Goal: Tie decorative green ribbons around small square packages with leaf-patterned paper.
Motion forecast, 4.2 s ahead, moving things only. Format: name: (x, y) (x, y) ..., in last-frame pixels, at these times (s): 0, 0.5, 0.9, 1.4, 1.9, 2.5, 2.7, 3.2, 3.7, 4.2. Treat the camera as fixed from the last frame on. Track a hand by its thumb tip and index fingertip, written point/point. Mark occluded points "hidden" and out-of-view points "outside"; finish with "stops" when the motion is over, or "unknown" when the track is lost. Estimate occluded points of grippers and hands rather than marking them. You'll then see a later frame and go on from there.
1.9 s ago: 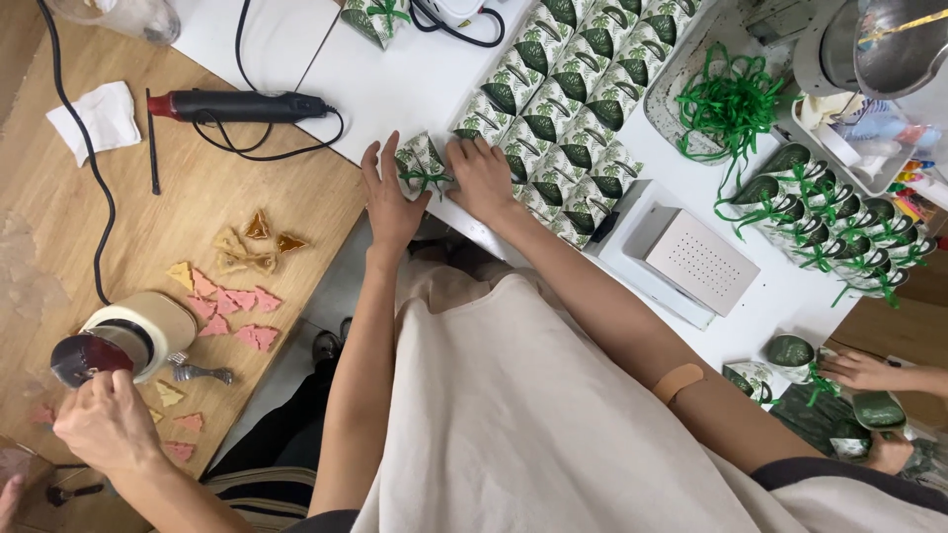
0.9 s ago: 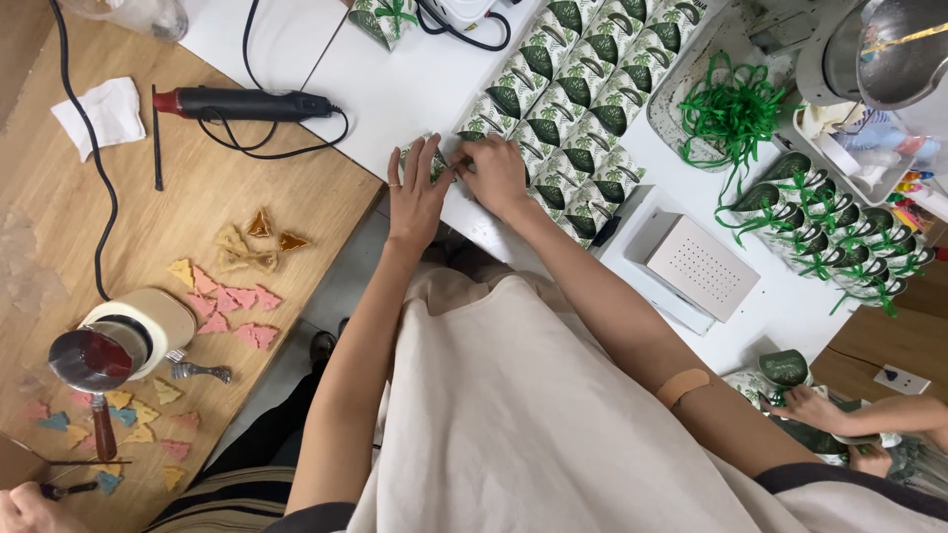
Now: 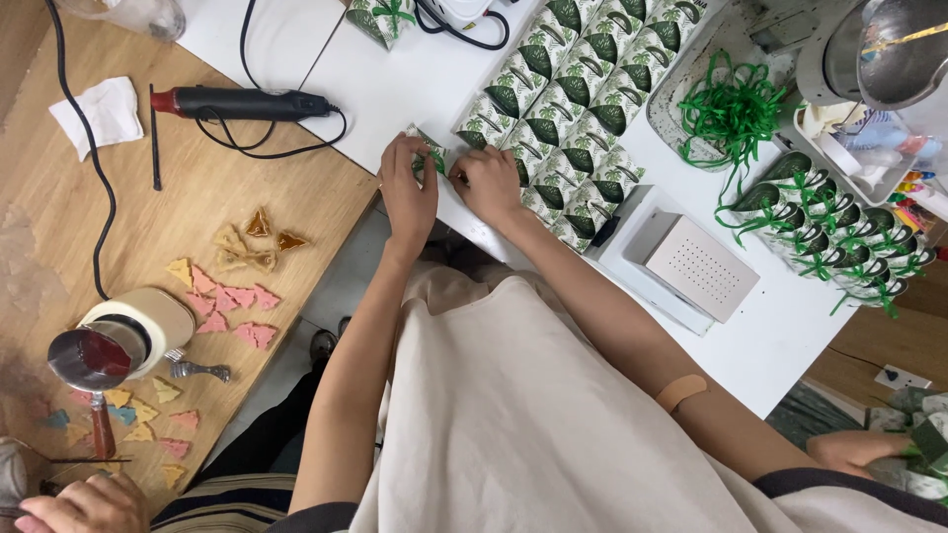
leaf-patterned package with green ribbon: (425, 155) (418, 152) (419, 155) (420, 154) (490, 120) (536, 107) (540, 115) (584, 115) (625, 120) (673, 132)
left hand: (429, 158)/(424, 150) (418, 168)/(398, 125) (433, 168)/(405, 128) (423, 155)/(397, 135) (498, 125)/(475, 88) (543, 111)/(518, 69) (545, 115)/(523, 75) (610, 120)/(589, 69) (637, 131)/(628, 90) (693, 140)/(680, 96)
right hand: (457, 182)/(457, 179) (450, 191)/(451, 189) (450, 190)/(453, 189) (448, 186)/(452, 178) (514, 170)/(517, 169) (562, 166)/(568, 166) (573, 177)/(577, 175) (589, 173)/(570, 176) (611, 179)/(596, 181) (670, 210)/(643, 207)

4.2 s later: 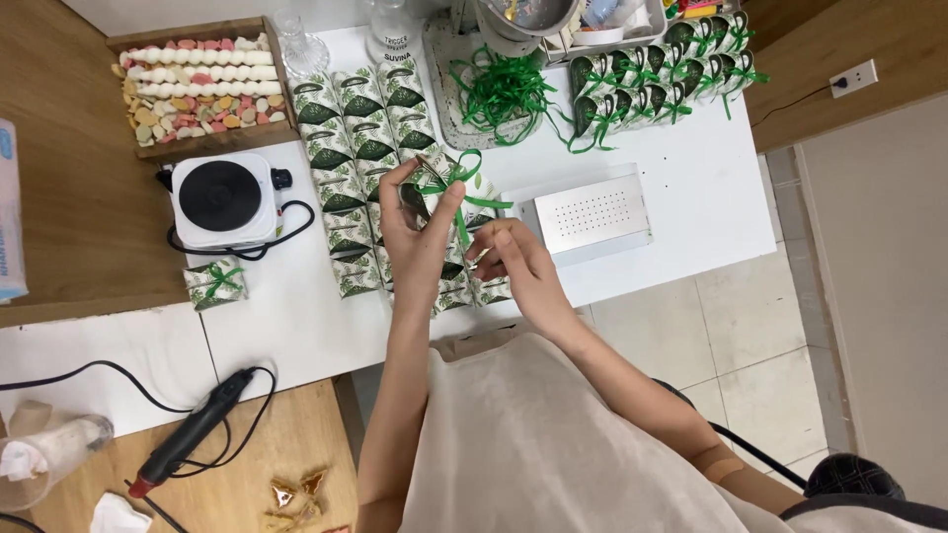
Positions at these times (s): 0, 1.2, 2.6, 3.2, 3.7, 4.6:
leaf-patterned package with green ribbon: (443, 191) (582, 153) (609, 186) (611, 185) (605, 184) (607, 178)
left hand: (456, 188)/(422, 164) (604, 145)/(559, 134) (609, 205)/(609, 187) (601, 203)/(596, 200) (601, 203)/(595, 199) (622, 196)/(600, 153)
right hand: (499, 234)/(482, 248) (618, 211)/(611, 215) (630, 216)/(633, 187) (637, 193)/(638, 183) (632, 190)/(629, 182) (645, 178)/(644, 164)

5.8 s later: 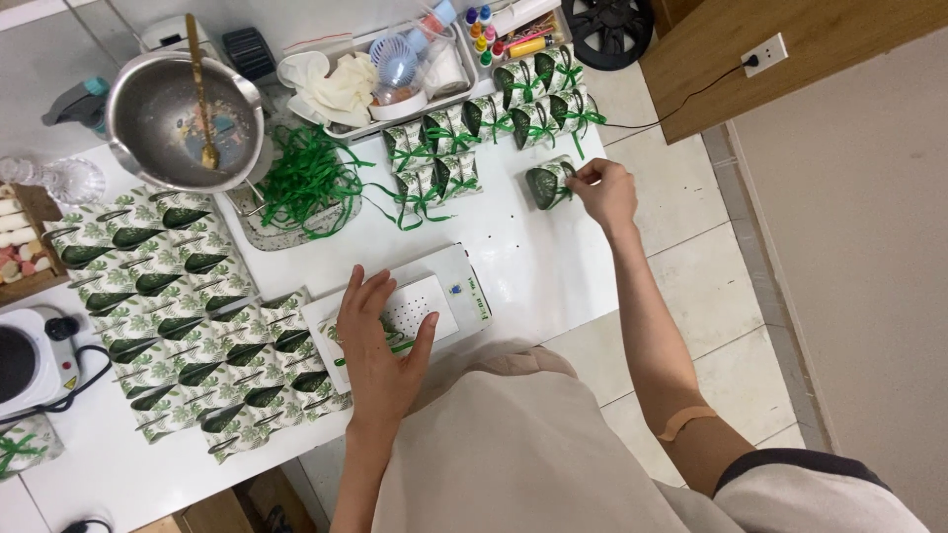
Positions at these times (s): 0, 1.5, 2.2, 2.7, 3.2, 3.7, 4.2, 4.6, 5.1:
leaf-patterned package with green ribbon: (385, 335) (354, 343) (361, 343) (357, 334) (361, 331) (360, 331) (346, 321) (346, 334) (366, 343)
leaf-patterned package with green ribbon: (550, 184) (576, 154) stops
leaf-patterned package with green ribbon: (456, 175) (449, 179) (451, 179) (533, 173) (541, 163) (538, 156) (538, 164) stops
leaf-patterned package with green ribbon: (418, 187) (418, 187) (418, 187) (418, 187) (418, 187) (418, 187) (407, 189) (492, 207) (578, 201)
left hand: (433, 317)/(391, 281) (390, 338)/(351, 311) (391, 338)/(356, 305) (382, 333)/(351, 303) (384, 332)/(355, 301) (383, 329)/(354, 299) (363, 329)/(334, 300) (378, 321)/(355, 292) (401, 327)/(381, 298)
right hand: (570, 179)/(580, 180) (456, 190)/(472, 180) (462, 178)/(470, 180) (543, 167)/(551, 171) (553, 156)/(558, 160) (521, 153)/(537, 149) (430, 178)/(437, 178) (517, 201)/(522, 201) (601, 191)/(605, 190)

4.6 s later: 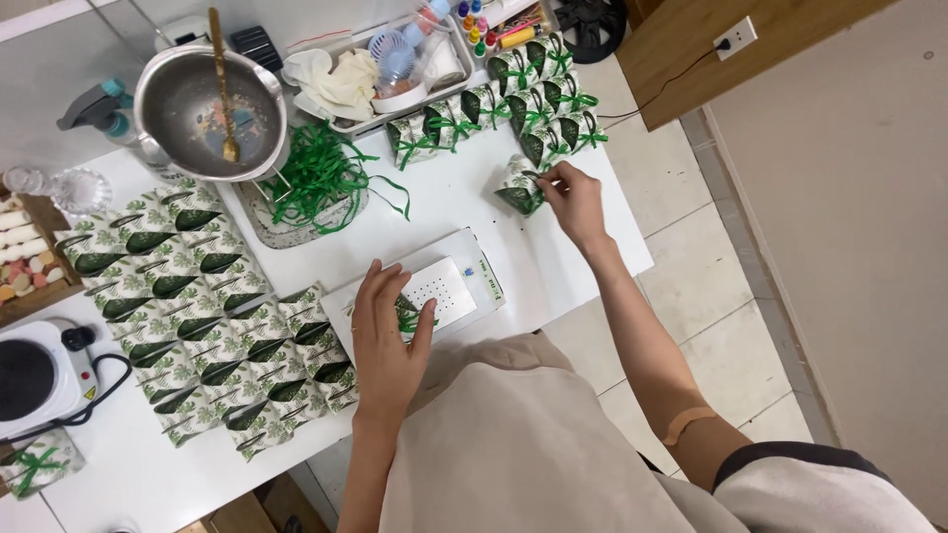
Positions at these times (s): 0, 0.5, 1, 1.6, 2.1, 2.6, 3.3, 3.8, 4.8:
leaf-patterned package with green ribbon: (400, 317) (416, 325) (430, 325) (434, 322) (417, 312) (418, 322) (427, 327) (435, 325) (409, 304)
leaf-patterned package with green ribbon: (521, 187) (604, 177) (614, 171) (620, 164) stops
leaf-patterned package with green ribbon: (481, 105) (481, 105) (481, 105) (481, 105) (501, 101) (585, 187) (580, 185) stops
leaf-patterned package with green ribbon: (444, 123) (444, 123) (444, 123) (444, 123) (444, 123) (444, 123) (444, 123) (471, 127) (629, 229)
left hand: (429, 303)/(405, 275) (451, 307)/(430, 280) (468, 307)/(448, 280) (470, 302)/(449, 277) (431, 316)/(407, 292) (461, 305)/(444, 282) (461, 312)/(446, 293) (457, 322)/(441, 300) (434, 332)/(419, 313)
right hand: (541, 182)/(546, 181) (619, 167)/(623, 166) (627, 164)/(629, 163) (541, 121)/(548, 111) (515, 94)/(526, 97) (592, 181)/(599, 184) (583, 181)/(596, 180) (479, 127)/(490, 122) (677, 186)/(680, 190)

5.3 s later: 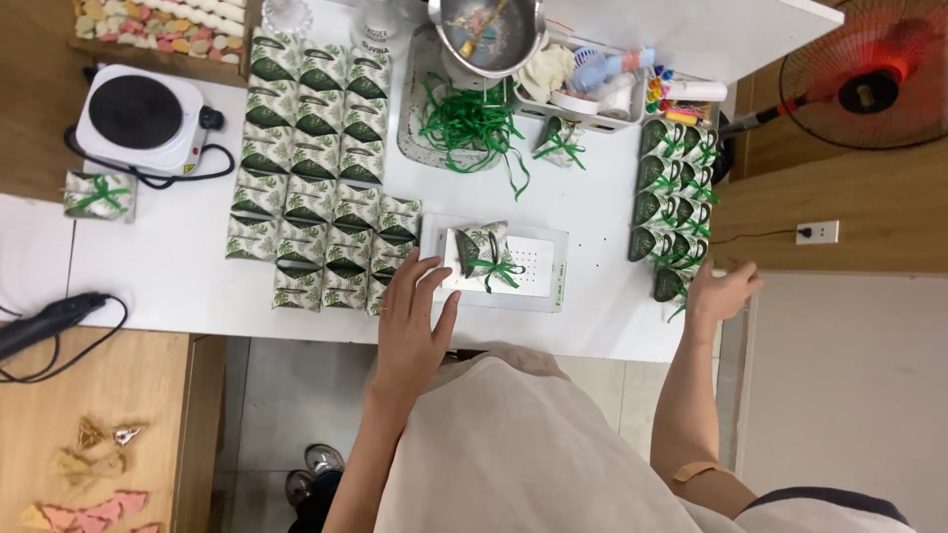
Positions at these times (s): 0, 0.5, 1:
leaf-patterned package with green ribbon: (558, 142) (559, 135) (609, 161)
left hand: (455, 296)/(447, 273) (436, 310)/(421, 288) (424, 320)/(405, 302)
right hand: (708, 259)/(733, 263) (577, 117)/(597, 120) (647, 133)/(658, 133)

